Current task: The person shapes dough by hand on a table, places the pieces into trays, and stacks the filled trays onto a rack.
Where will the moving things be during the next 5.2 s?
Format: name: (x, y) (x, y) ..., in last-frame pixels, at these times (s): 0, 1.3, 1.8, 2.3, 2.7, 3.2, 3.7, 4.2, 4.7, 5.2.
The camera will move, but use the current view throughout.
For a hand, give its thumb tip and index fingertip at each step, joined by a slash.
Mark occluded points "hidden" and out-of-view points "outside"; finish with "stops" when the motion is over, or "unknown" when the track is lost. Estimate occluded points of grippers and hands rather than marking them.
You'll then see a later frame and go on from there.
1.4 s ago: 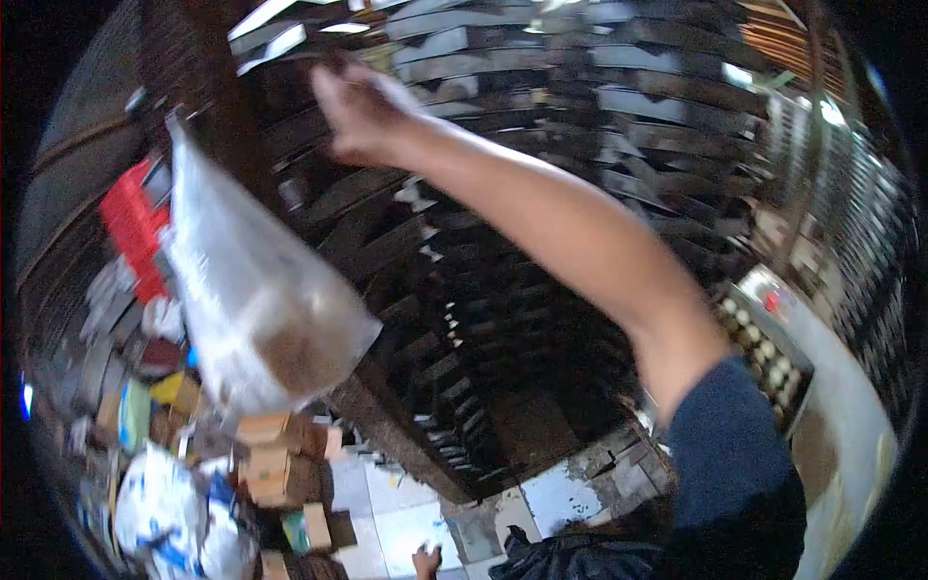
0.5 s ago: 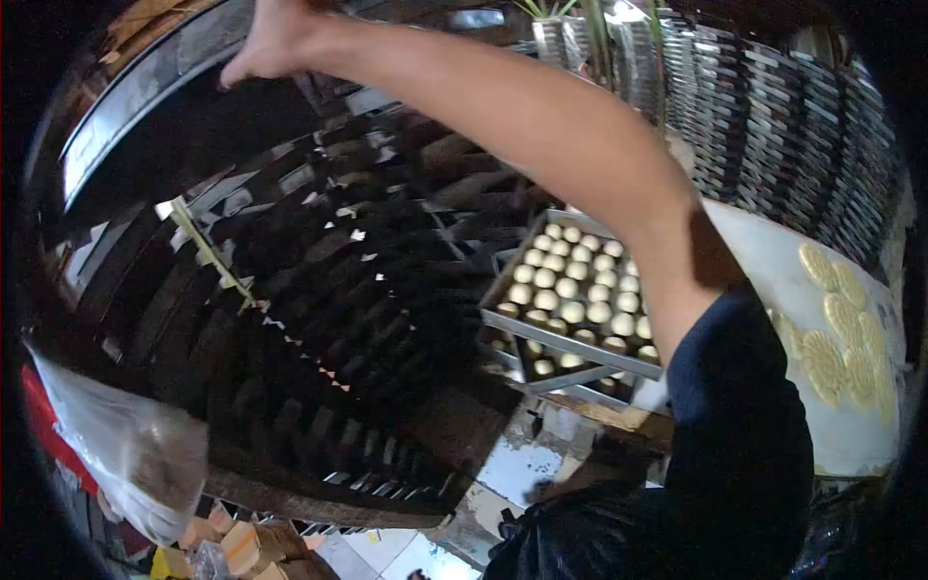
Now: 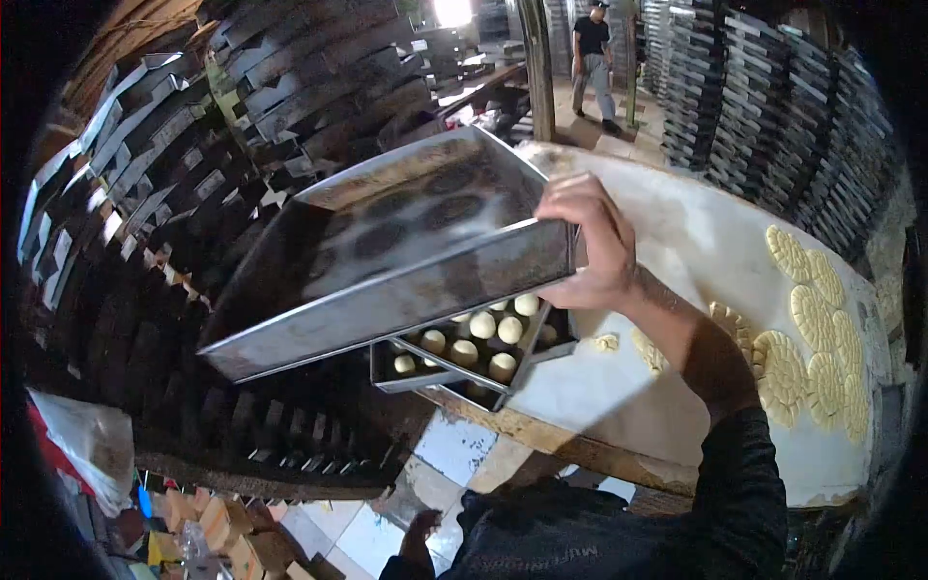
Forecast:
metal baking tray with dark round marks: (392, 254) (462, 292) (469, 272) stops
small dough ball: hidden hidden (762, 357) (754, 350) (687, 423) (637, 445) (613, 419) (628, 424) (620, 384) (612, 392)
small dough ball: hidden hidden hidden hidden hidden (662, 443) (725, 469) (726, 455) (737, 414) (713, 419)
left hand: (429, 509)/(438, 506) (392, 400)/(349, 391) (718, 376)/(712, 364) (745, 341)/(729, 337) (690, 424)/(677, 404) (636, 438)/(620, 423) (606, 418)/(598, 402) (616, 429)/(614, 420) (610, 391)/(610, 382) (618, 406)/(624, 396)
right hand: (524, 270)/(538, 210) (636, 409)/(646, 389) (765, 445)/(766, 447) (766, 445)/(768, 447) (760, 443)/(761, 445) (660, 444)/(672, 433) (725, 460)/(732, 459) (715, 448)/(718, 437) (730, 409)/(734, 405) (707, 406)/(701, 412)

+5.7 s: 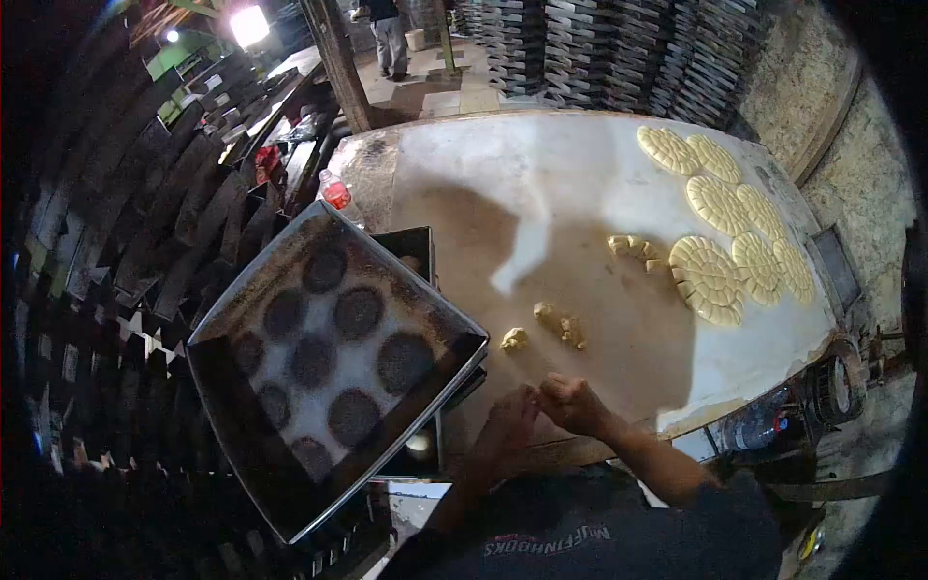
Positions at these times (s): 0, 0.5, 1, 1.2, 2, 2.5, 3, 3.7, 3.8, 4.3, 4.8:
small dough ball: (562, 400) (582, 396) (674, 356) (702, 327) (575, 410) (546, 408) (554, 446) (400, 386) stops
small dough ball: (661, 361) (661, 355) (661, 349) (696, 321) (685, 369) (681, 343) (687, 363) (426, 351) stops
small dough ball: hidden hidden hidden hidden hidden hidden hidden hidden hidden (614, 252) (610, 366)
left hand: (535, 405)/(534, 398) (598, 394)/(592, 391) (676, 360)/(672, 351) (706, 324)/(704, 321) (579, 402)/(568, 387) (555, 398)/(553, 386) (572, 443)/(567, 423) (490, 424)/(443, 382) (600, 403)/(585, 377) (623, 267)/(618, 229) (636, 365)/(613, 353)
right hand: (540, 396)/(544, 391) (585, 343)/(587, 333) (679, 337)/(674, 344) (710, 309)/(711, 311) (689, 360)/(689, 351) (678, 339)/(679, 335) (676, 355)/(675, 355) (568, 305)/(569, 298) (618, 312)/(621, 309) (721, 340)/(720, 343) (714, 341)/(715, 343)

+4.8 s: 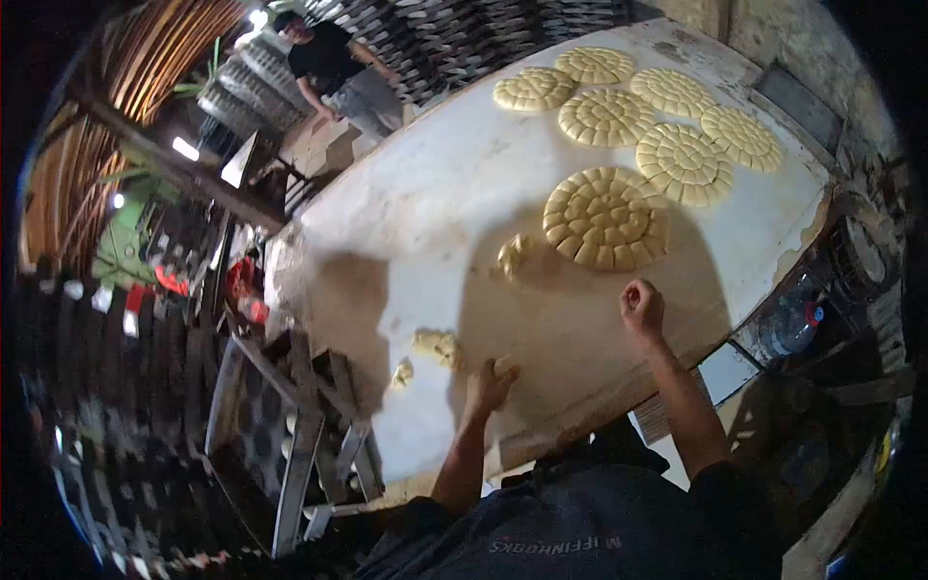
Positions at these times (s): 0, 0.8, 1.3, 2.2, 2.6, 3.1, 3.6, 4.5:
metal baking tray with dark round marks: (261, 442) (261, 442) (261, 443) (248, 574) outside outside outside outside
metal tray full of dough balls: (338, 399) (338, 399) (338, 399) (338, 399) (303, 433) (343, 362) (363, 268) (369, 172)
metal tray full of dough balls: hidden hidden hidden (348, 496) (348, 496) (348, 496) (348, 496) (341, 395)
small dough ball: (503, 368) (434, 433) (446, 435) stops
left hand: (515, 364)/(495, 357) (430, 443)/(410, 438) (283, 436)/(294, 423) outside outside outside outside outside
right hand: (623, 294)/(628, 295) (572, 360)/(589, 342) (480, 364)/(477, 351) (346, 447)/(335, 434) (352, 400)/(351, 391) (428, 354)/(432, 350) (418, 262)/(420, 262) (368, 400)/(362, 383)

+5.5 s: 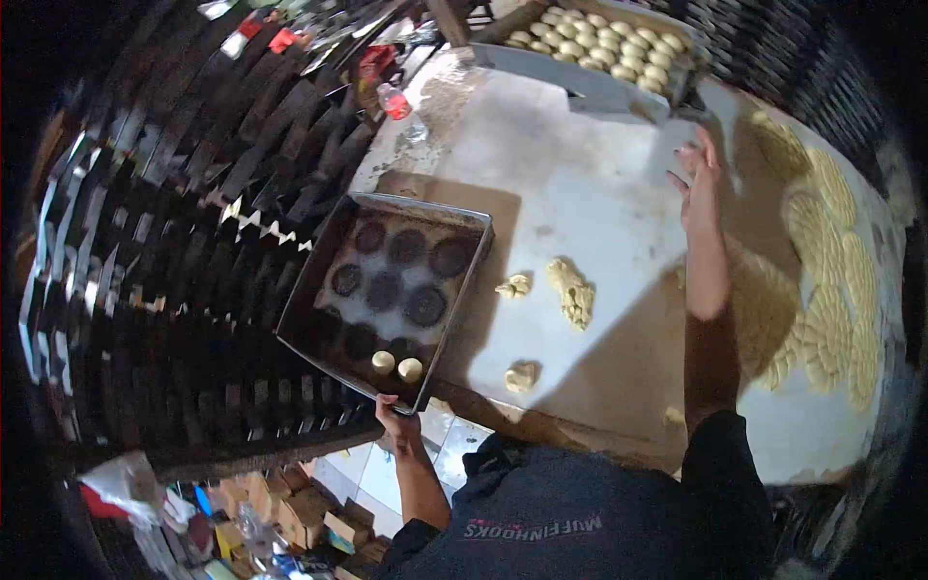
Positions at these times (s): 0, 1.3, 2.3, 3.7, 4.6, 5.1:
metal baking tray with dark round marks: (387, 294) (400, 251) stops
small dough ball: (521, 377) (543, 345) (546, 333) (401, 297) stops
small dough ball: (674, 418) (683, 392) (685, 343) (426, 302) stops
small dough ball: (692, 272) (692, 272) (692, 272) (702, 274) (518, 392) (553, 340)
small dough ball: hidden hidden hidden hidden (627, 418) (678, 392)
left hand: (384, 394)/(389, 397) (567, 355)/(558, 339) (562, 330)/(557, 324) (697, 287)/(700, 251) (521, 418)/(534, 391) (575, 352)/(561, 343)
right hand: (689, 150)/(693, 139) (665, 395)/(680, 385) (679, 334)/(683, 333) (703, 390)/(704, 393) (638, 424)/(639, 402) (663, 389)/(678, 384)

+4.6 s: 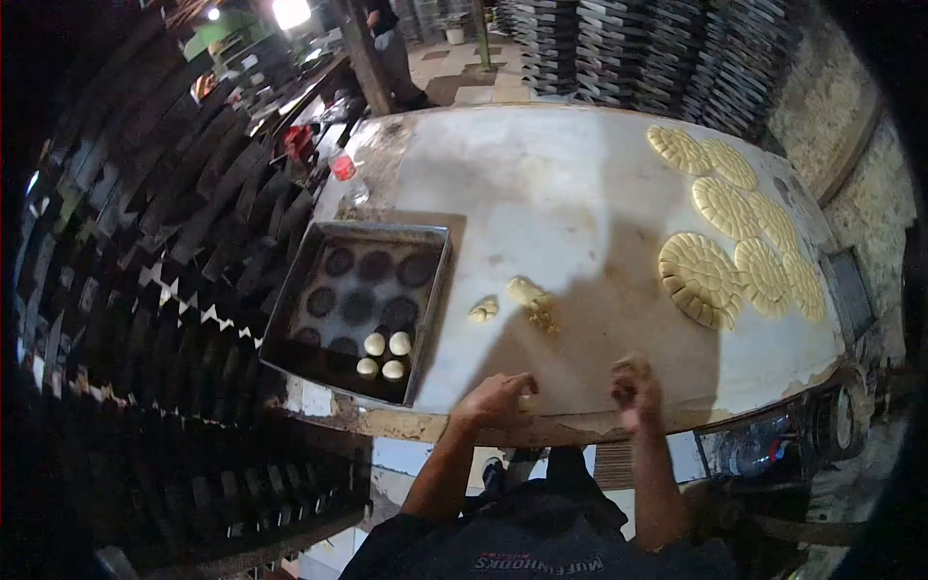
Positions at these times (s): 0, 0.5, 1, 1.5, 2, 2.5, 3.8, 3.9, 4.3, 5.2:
small dough ball: (519, 391) (530, 347) (556, 343) (543, 342) (386, 302) (384, 315) stops
small dough ball: (625, 377) (647, 362) (621, 357) (629, 329) (555, 335) (410, 316) hidden hidden hidden (408, 313)
small dough ball: hidden hidden hidden hidden hidden hidden (718, 211) (713, 209) (717, 224) (525, 381)
left hand: (531, 414)/(533, 386) (553, 351)/(538, 347) (572, 343)/(566, 337) (555, 341)/(553, 328) (393, 314)/(388, 293) (439, 306)/(421, 289) (693, 203)/(684, 209) (684, 210)/(675, 217) (678, 228)/(661, 226) (520, 384)/(512, 370)
right hand: (637, 374)/(628, 363) (639, 357)/(650, 349) (629, 344)/(632, 337) (628, 318)/(631, 317) (539, 327)/(541, 316) (508, 330)/(512, 320) (751, 356)/(754, 357) (752, 355)/(755, 356) (743, 348)/(739, 350) (664, 379)/(673, 374)

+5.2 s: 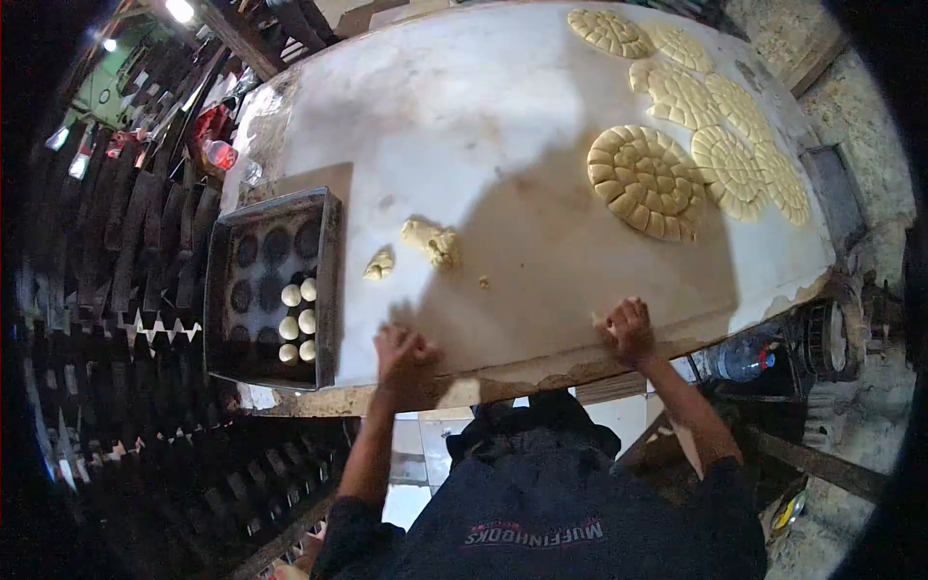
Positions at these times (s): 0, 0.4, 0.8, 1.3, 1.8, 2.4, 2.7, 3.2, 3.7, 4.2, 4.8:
small dough ball: (415, 352) (458, 357) (463, 326) (442, 338) (292, 261) stops
small dough ball: (609, 328) (596, 329) (571, 305) (573, 288) (311, 250) (313, 258) stops
strip of cut dough: hidden hidden hidden hidden hidden (671, 84) (630, 90) (659, 85) (573, 118) (505, 323) (458, 284)
left hand: (430, 343)/(416, 330) (475, 350)/(476, 338) (469, 312)/(461, 303) (453, 329)/(452, 310) (297, 264)/(291, 248) (607, 163)/(598, 135) (621, 80)/(608, 78) (649, 72)/(644, 80) (569, 117)/(548, 118) (472, 308)/(463, 291) (466, 297)/(453, 290)
right hand: (605, 314)/(617, 305) (587, 326)/(588, 313) (562, 291)/(565, 279) (555, 268)/(560, 263) (292, 257)/(289, 240) (676, 246)/(679, 248) (727, 261)/(730, 262) (724, 261)/(728, 263) (728, 259)/(727, 266) (544, 316)/(563, 286) (569, 289)/(577, 273)

